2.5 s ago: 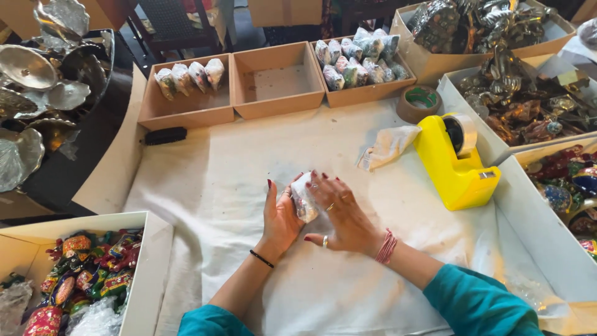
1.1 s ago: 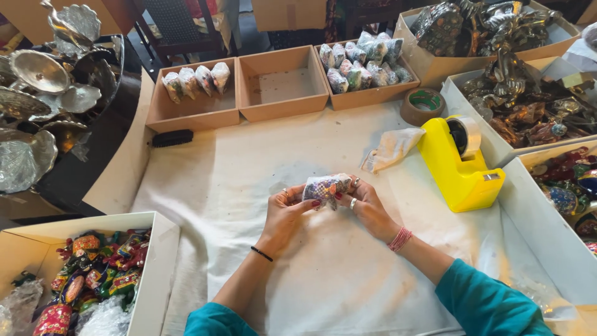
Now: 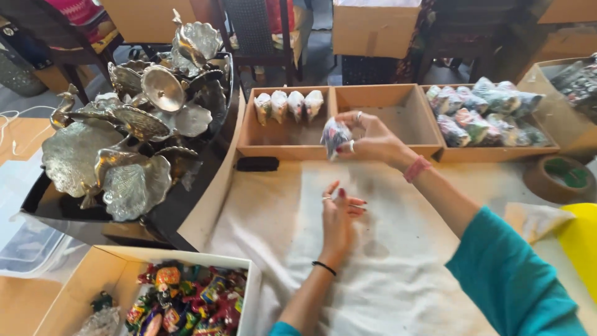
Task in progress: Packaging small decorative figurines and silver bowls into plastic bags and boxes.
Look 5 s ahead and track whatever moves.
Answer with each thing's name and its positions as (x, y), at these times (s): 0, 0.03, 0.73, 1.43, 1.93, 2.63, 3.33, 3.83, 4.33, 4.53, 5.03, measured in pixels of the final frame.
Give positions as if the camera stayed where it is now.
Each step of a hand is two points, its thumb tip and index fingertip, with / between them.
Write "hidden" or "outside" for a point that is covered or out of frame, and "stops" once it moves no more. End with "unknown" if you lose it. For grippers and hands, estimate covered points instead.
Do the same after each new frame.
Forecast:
plastic-wrapped blue patterned figurine: (336, 136) (333, 131) (320, 116) (326, 90) (320, 99) (293, 119) (298, 131) (290, 130) (285, 127) stops
right hand: (340, 150)/(333, 122) (335, 143)/(330, 115) (319, 126)/(324, 108) (320, 103)/(323, 88) (315, 111)/(321, 105) (294, 120)/(294, 105) (321, 125)/(312, 110) (299, 136)/(302, 127) (319, 104)/(320, 98) (304, 111)/(302, 96) (315, 99)/(317, 95)

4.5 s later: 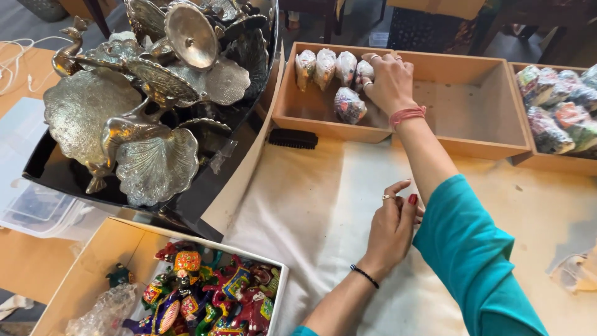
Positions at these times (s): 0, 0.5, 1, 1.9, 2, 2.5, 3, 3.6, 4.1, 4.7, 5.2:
plastic-wrapped blue patterned figurine: (350, 105) (350, 105) (350, 105) (350, 105) (350, 105) (350, 105) (350, 105) (350, 105) (350, 105) (355, 52) (364, 63)
plastic-wrapped green and red figurine: (365, 72) (376, 62) (316, 89) (368, 107) (368, 106) (372, 112) (373, 109) (377, 96) (377, 93) (373, 98) (373, 98)
right hand: (363, 76)/(365, 55) (381, 60)/(385, 55) (332, 81)/(332, 76) (369, 112)/(376, 108) (366, 112)/(377, 110) (376, 110)/(373, 102) (380, 120)/(363, 101) (392, 104)/(370, 82) (387, 109)/(371, 76) (368, 56)/(367, 43) (369, 50)/(373, 49)

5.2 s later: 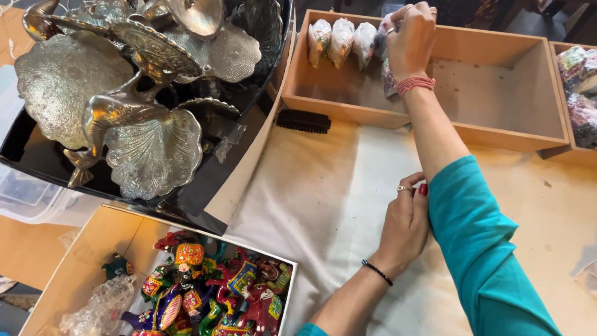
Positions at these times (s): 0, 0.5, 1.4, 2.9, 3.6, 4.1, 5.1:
plastic-wrapped green and red figurine: (389, 80) (389, 80) (396, 71) (393, 83) stops
left hand: (422, 186)/(425, 178) (434, 193)/(431, 179) (438, 194)/(431, 178) (438, 192)/(432, 176) (440, 194)/(432, 179) (442, 197)/(435, 181) (435, 194)/(432, 179)
right hand: (389, 23)/(394, 22) (382, 50)/(384, 35) (391, 92)/(400, 50) (392, 45)/(395, 34) (398, 101)/(394, 75) (403, 94)/(394, 72) (384, 51)/(380, 38)

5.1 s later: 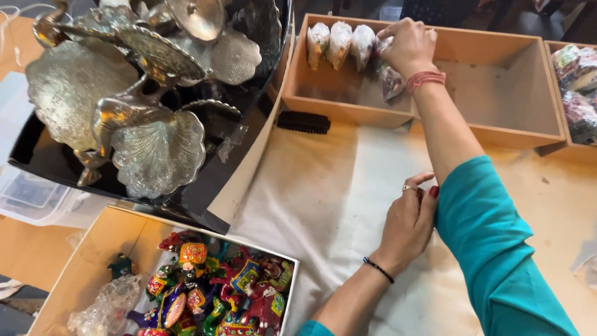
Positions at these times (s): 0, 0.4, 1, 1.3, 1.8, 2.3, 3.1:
plastic-wrapped blue patterned figurine: (383, 49) (383, 42) (386, 40) (386, 40) (381, 44) (382, 32) (382, 32)
plastic-wrapped green and red figurine: (391, 82) (391, 82) (393, 71) stops
left hand: (433, 189)/(430, 175) (435, 189)/(428, 174) (438, 190)/(431, 176) (437, 191)/(431, 176) (434, 189)/(430, 174) (433, 186)/(428, 170) (360, 190)/(348, 163)
right hand: (382, 50)/(379, 38) (375, 54)/(388, 28) (394, 88)/(397, 57) (392, 83)/(401, 33) (386, 48)/(381, 36) (409, 34)/(415, 18) outside

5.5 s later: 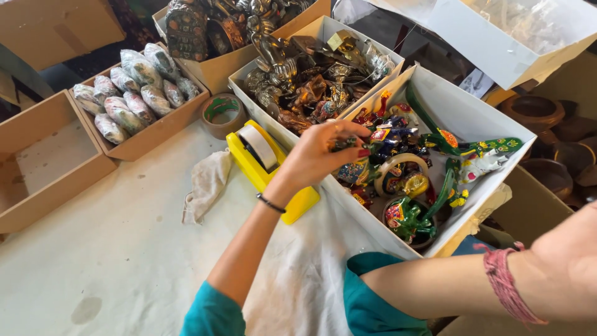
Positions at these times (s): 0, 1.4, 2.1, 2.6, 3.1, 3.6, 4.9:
dark enamel-painted figurine: (343, 143) (312, 179) (319, 185) (319, 193) (321, 191) stops
small white wiping cloth: (207, 185) (368, 176) (371, 168) (330, 181) (327, 181) (326, 181) (341, 185)
left hand: (357, 154)/(363, 136) (320, 189)/(309, 180) (324, 199)/(313, 179) (329, 204)/(314, 180) stops
right hand: outside (387, 180)/(377, 156) (382, 161)/(370, 152) (336, 198)/(322, 179) (339, 197)/(322, 178) (337, 195)/(323, 173) (346, 180)/(337, 173)

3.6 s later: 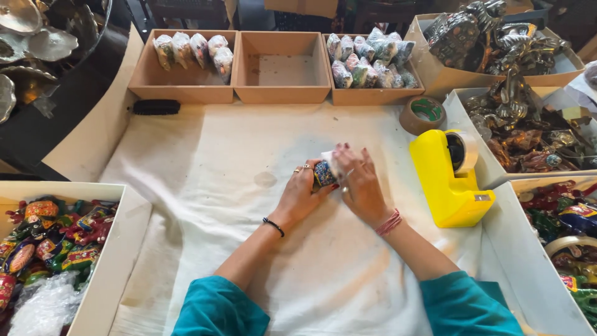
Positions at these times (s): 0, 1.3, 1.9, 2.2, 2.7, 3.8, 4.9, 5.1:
small white wiping cloth: (332, 162) (346, 168) (351, 161) (349, 167) (325, 167) (331, 172) (330, 172) (329, 163)
right hand: (342, 178)/(330, 154) (351, 164)/(343, 156) (353, 159)/(347, 159) (351, 166)/(346, 158) (335, 188)/(322, 167) (336, 178)/(328, 155) (339, 178)/(326, 158) (335, 185)/(321, 165)

